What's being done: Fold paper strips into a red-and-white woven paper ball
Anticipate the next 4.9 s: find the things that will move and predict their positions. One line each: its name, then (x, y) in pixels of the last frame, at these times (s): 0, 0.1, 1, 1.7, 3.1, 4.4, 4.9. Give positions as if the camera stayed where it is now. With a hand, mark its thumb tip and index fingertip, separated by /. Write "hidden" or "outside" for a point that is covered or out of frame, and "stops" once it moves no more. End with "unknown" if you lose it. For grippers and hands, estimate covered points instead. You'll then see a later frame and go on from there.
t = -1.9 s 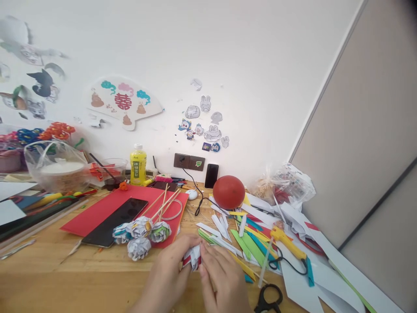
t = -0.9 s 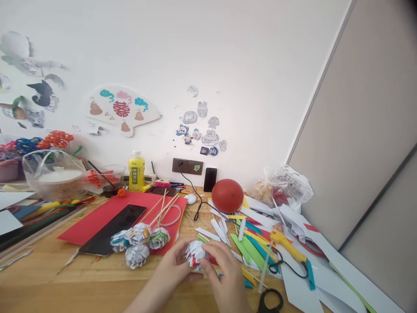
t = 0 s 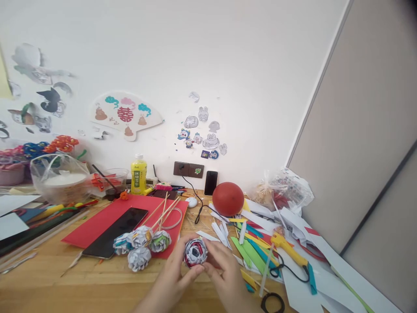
red-and-white woven paper ball: (195, 252) (195, 256) (195, 264) (190, 261) (193, 265) stops
left hand: (200, 263)/(199, 239) (200, 264)/(199, 241) (203, 262)/(206, 247) (198, 265)/(201, 250) (126, 229)/(114, 228) (132, 228)/(123, 215) unknown
right hand: (203, 263)/(201, 240) (203, 266)/(198, 245) (206, 264)/(196, 246) (214, 245)/(205, 238) (208, 260)/(198, 258) (208, 260)/(198, 260) (207, 261)/(199, 262)

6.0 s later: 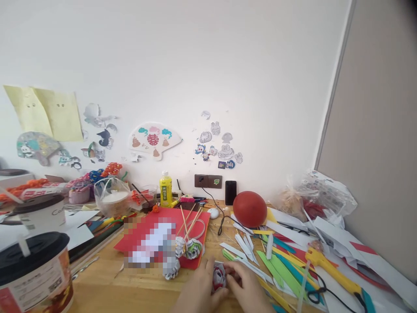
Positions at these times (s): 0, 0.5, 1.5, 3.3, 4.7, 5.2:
red-and-white woven paper ball: (219, 276) (218, 278) (221, 268) hidden hidden (232, 291)
left hand: (221, 292)/(219, 263) (220, 289)/(225, 266) (219, 275)/(222, 259) unknown
right hand: (230, 277)/(220, 266) (228, 271)/(227, 271) (225, 270)/(222, 259) (234, 256)/(229, 259) (267, 241)/(265, 242) (265, 237)/(267, 232)

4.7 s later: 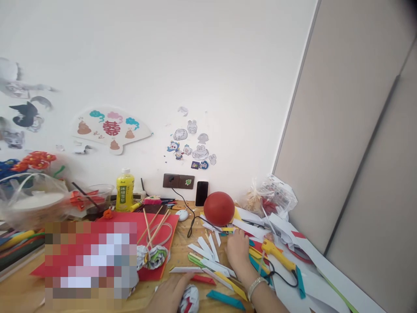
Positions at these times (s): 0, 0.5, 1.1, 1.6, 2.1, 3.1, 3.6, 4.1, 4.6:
red-and-white woven paper ball: hidden (198, 296) (193, 298) (191, 301) (191, 292) (189, 302) (187, 308) stops
thin wooden stick: hidden (223, 231) (215, 246) (207, 260) (204, 265) (213, 287) (233, 278) (235, 278) (236, 281)
right hand: (232, 239)/(231, 240) (231, 236)/(233, 230) (227, 247)/(220, 252) (227, 250)/(221, 254) (210, 271)/(201, 263) (196, 295)/(199, 288) (202, 290)/(196, 294) (204, 294)/(193, 293) (200, 287)/(199, 292)

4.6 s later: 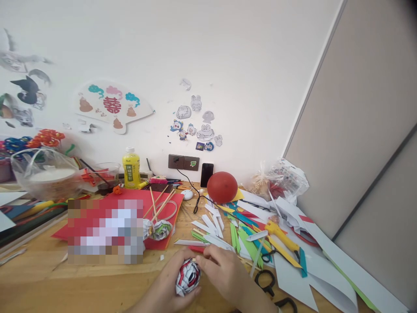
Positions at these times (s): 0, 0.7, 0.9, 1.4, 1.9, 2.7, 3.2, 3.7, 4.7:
thin wooden stick: (237, 257) (220, 254) (218, 258) (239, 258) (239, 258) (236, 255) (235, 255) (234, 255) hidden
right hand: (200, 260)/(200, 264) (205, 249)/(204, 250) (196, 259)/(197, 264) (204, 258)/(200, 266) (205, 257)/(199, 266) (204, 259)/(197, 261) (204, 262)/(196, 264) (205, 262)/(196, 265) (201, 257)/(196, 262)

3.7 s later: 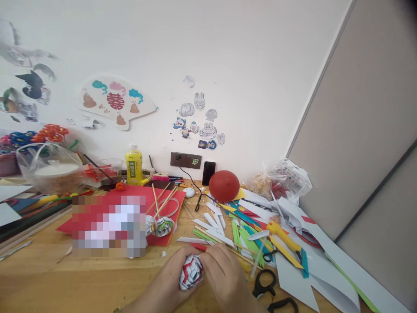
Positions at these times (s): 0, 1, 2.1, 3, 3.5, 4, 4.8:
thin wooden stick: (237, 253) hidden (243, 259) stops
left hand: (198, 276)/(201, 257) (197, 282)/(203, 250) stops

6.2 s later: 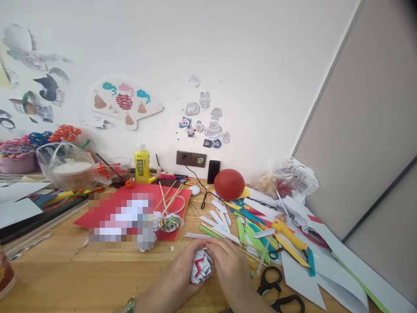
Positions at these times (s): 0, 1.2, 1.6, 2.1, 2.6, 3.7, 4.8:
red-and-white woven paper ball: (201, 265) (201, 265) (200, 268) (199, 256) (200, 266) stops
thin wooden stick: (246, 253) (247, 253) (244, 253) (248, 254) (250, 255) (253, 258) (255, 259)
left hand: (202, 272)/(209, 244) (202, 270)/(210, 251) (202, 274)/(211, 255) (200, 269)/(207, 244) (203, 277)/(207, 251) stops
right hand: (212, 247)/(203, 246) (212, 248)/(207, 255) (209, 251)/(209, 257) (212, 247)/(210, 250) (205, 258)/(208, 254) (211, 252)/(205, 257) (211, 252)/(207, 257)

